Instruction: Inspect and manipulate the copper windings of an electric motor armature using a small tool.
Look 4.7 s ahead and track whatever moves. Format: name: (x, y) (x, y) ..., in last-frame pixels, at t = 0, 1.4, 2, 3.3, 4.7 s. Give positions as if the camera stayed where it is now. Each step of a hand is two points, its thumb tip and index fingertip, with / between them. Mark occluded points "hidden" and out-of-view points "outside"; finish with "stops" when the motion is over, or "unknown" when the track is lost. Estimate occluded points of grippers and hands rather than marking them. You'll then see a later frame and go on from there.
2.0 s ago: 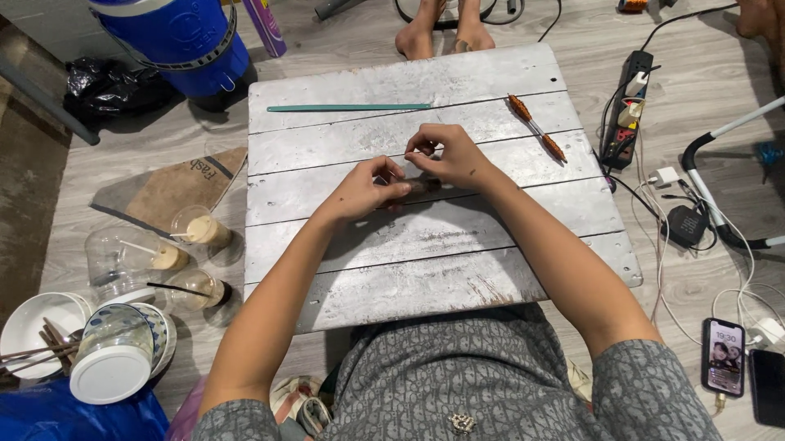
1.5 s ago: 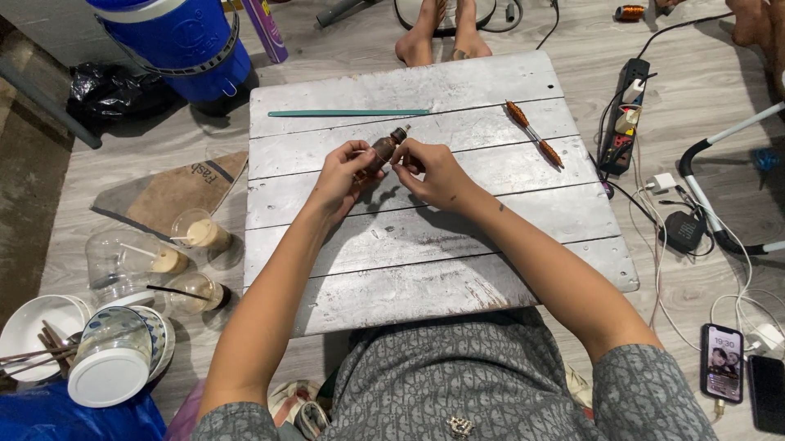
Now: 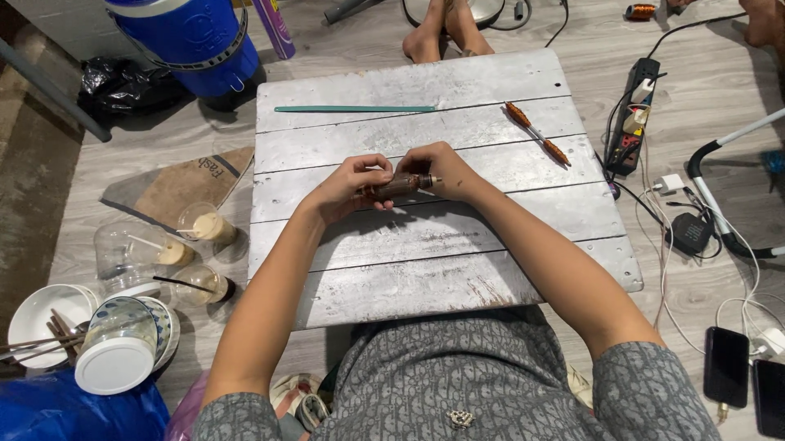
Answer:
electric motor armature: (397, 185) (377, 146) (403, 191) (393, 143) (411, 184)
left hand: (388, 172)/(389, 176) (362, 136)/(371, 140) (397, 176)/(397, 178) (381, 142)/(389, 141) (400, 181)/(399, 177)
right hand: (408, 182)/(403, 173) (391, 167)/(397, 168) (408, 152)/(414, 146) (395, 168)/(393, 161) (413, 160)/(416, 153)

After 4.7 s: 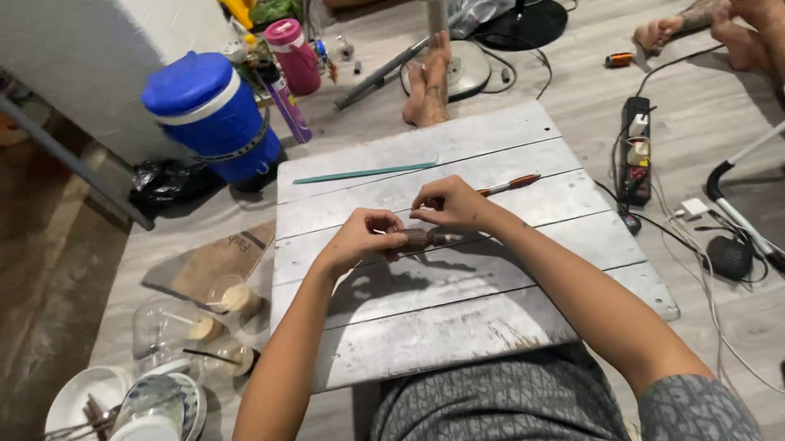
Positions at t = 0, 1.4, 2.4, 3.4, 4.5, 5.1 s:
electric motor armature: (415, 240) (394, 198) (411, 234) (412, 237) (392, 202) (383, 192)
left hand: (404, 239)/(403, 235) (380, 197)/(394, 205) (400, 228)/(410, 224) (406, 230)/(412, 230) (381, 200)/(388, 196) (371, 194)/(380, 191)
right hand: (415, 218)/(417, 212) (400, 229)/(397, 221) (416, 212)/(417, 212) (410, 217)/(409, 211) (404, 220)/(405, 211) (401, 217)/(407, 209)

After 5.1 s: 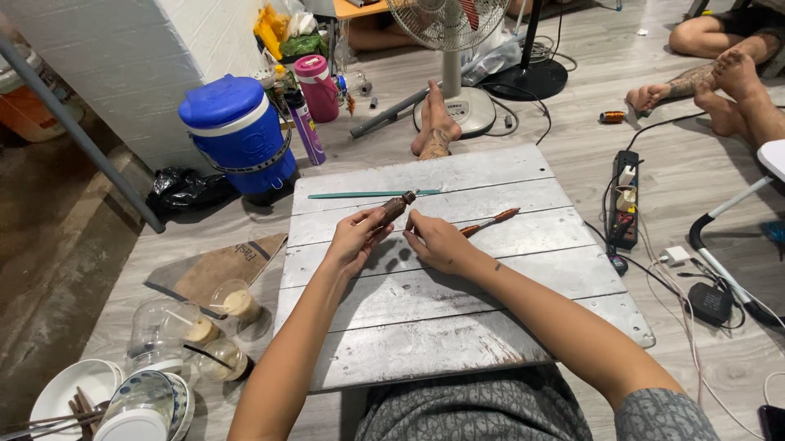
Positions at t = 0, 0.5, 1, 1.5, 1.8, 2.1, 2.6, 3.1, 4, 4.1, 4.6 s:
electric motor armature: (390, 211) (398, 218) (407, 223) (412, 229) (406, 230) (403, 227) (399, 213) (384, 208) (404, 227) (405, 227) (397, 218)
left hand: (379, 211)/(387, 210) (388, 216)/(395, 216) (395, 225)/(399, 224) (407, 247)/(411, 215) (404, 242)/(413, 214) (404, 239)/(410, 221) (395, 216)/(404, 214) (387, 211)/(384, 207) (411, 238)/(407, 226) (411, 239)/(405, 223) (397, 226)/(397, 208)
right hand: (406, 234)/(412, 227) (405, 236)/(416, 239) (414, 233)/(416, 233) (419, 221)/(412, 225) (416, 218)/(411, 220) (416, 215)/(413, 218) (413, 222)/(415, 222) (402, 250)/(402, 248) (426, 216)/(422, 213) (423, 216)/(420, 213) (409, 236)/(405, 243)

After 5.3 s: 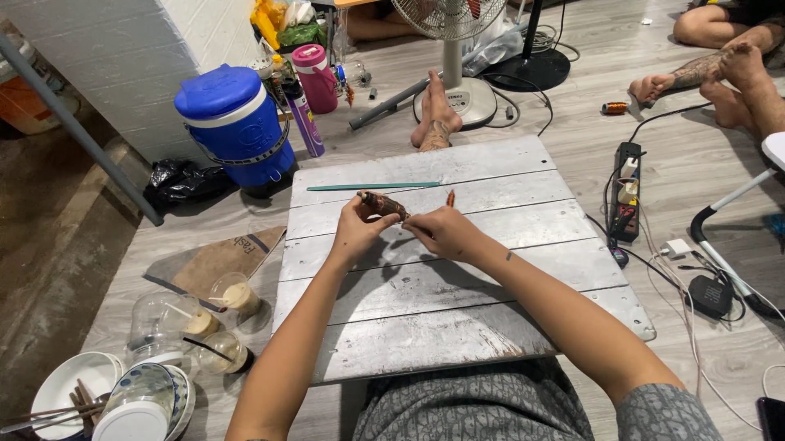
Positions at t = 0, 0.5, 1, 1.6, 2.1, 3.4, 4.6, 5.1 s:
electric motor armature: (385, 206) (400, 219) (395, 212) (380, 199) (400, 213) (377, 199) (407, 220) (393, 206)
rod wound with copper wire at both ends: (450, 203) (447, 239) (431, 201) (434, 222) (437, 240) (389, 236) hidden (404, 252)
left hand: (397, 217)/(387, 204) (407, 234)/(403, 213) (400, 225)/(395, 203) (391, 206)/(381, 196) (408, 227)/(402, 211) (379, 196)/(384, 195) (411, 236)/(405, 210) (402, 217)/(390, 199)
right hand: (409, 235)/(406, 230) (419, 211)/(415, 210) (413, 219)/(406, 217) (408, 227)/(408, 224) (432, 219)/(420, 212) (409, 239)/(403, 237) (422, 213)/(417, 221) (403, 246)/(401, 249)

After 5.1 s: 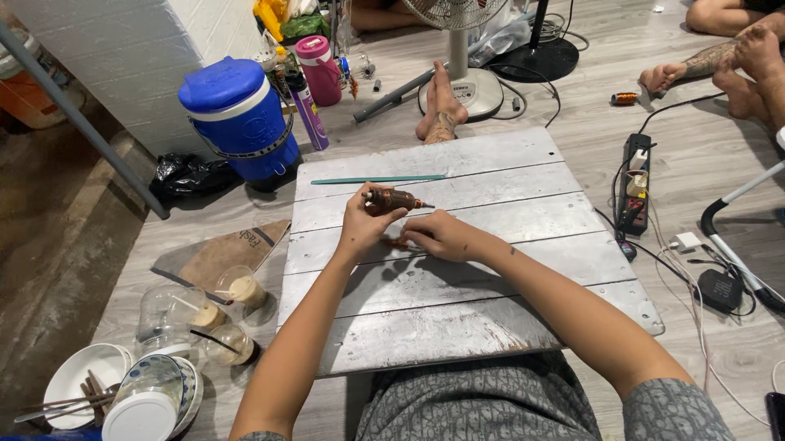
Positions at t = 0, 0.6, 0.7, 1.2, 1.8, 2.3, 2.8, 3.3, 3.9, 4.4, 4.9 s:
electric motor armature: (396, 200) (411, 218) (411, 220) (397, 197) (414, 213) (397, 199) (416, 222) (411, 222) (395, 208) (417, 221) (401, 211)
rod wound with copper wire at both ends: (407, 246) (426, 265) (425, 264) (415, 277) (474, 289) (458, 290) (459, 275) (459, 261) (438, 267) (470, 252) (422, 253)
left hand: (406, 211)/(394, 192) (415, 234)/(413, 212) (415, 238)/(413, 214) (402, 207)/(394, 190) (417, 229)/(415, 204) (400, 211)/(394, 188) (417, 241)/(413, 212) (412, 239)/(412, 212) (399, 223)/(394, 198) (421, 238)/(415, 211) (407, 227)/(401, 201)
right hand: (406, 240)/(405, 243) (432, 204)/(425, 201) (430, 206)/(424, 204) (404, 241)/(401, 242) (435, 194)/(430, 192) (403, 255)/(401, 260) (422, 240)/(411, 217) (440, 200)/(434, 196) (420, 252)/(414, 259) (429, 215)/(417, 207) (432, 218)/(423, 217)

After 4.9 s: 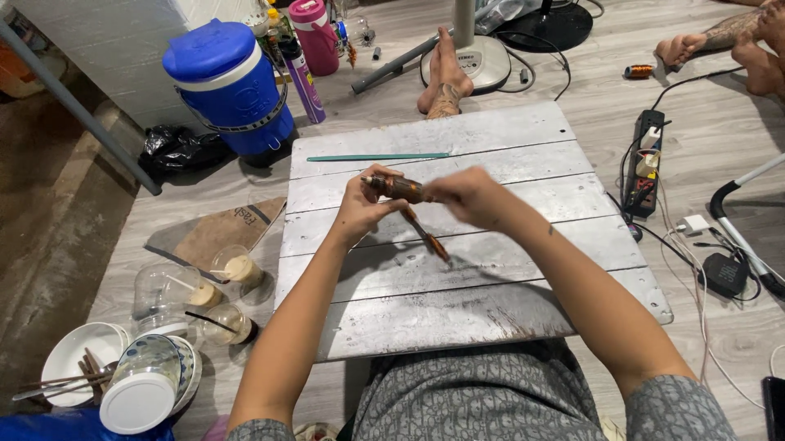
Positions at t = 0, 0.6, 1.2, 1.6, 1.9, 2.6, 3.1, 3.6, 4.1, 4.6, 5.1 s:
electric motor armature: (401, 189) (404, 178) (428, 197) (391, 173) (413, 201) (400, 183) (394, 171) (412, 205) (401, 184) (405, 175) (408, 193)
rod wound with copper wire at both ends: (423, 233) (412, 247) (435, 270) (436, 272) (453, 279) (460, 276) (495, 284) (496, 250) (491, 251) (484, 221) (458, 221)
left hand: (408, 206)/(401, 179) (409, 188)/(400, 170) (432, 214)/(425, 191) (399, 181)/(388, 168) (413, 212)/(411, 191) (403, 196)/(394, 185) (399, 181)/(388, 165) (414, 221)/(411, 194) (407, 197)/(401, 177) (408, 186)/(399, 165) (404, 204)/(405, 177)
right hand: (434, 197)/(425, 196) (414, 238)/(411, 235) (434, 201)/(427, 197) (413, 220)/(406, 220) (443, 175)/(435, 172) (435, 178)/(430, 178) (407, 235)/(402, 238) (426, 181)/(421, 183) (426, 207)/(424, 213) (407, 241)/(402, 243) (441, 168)/(437, 168)

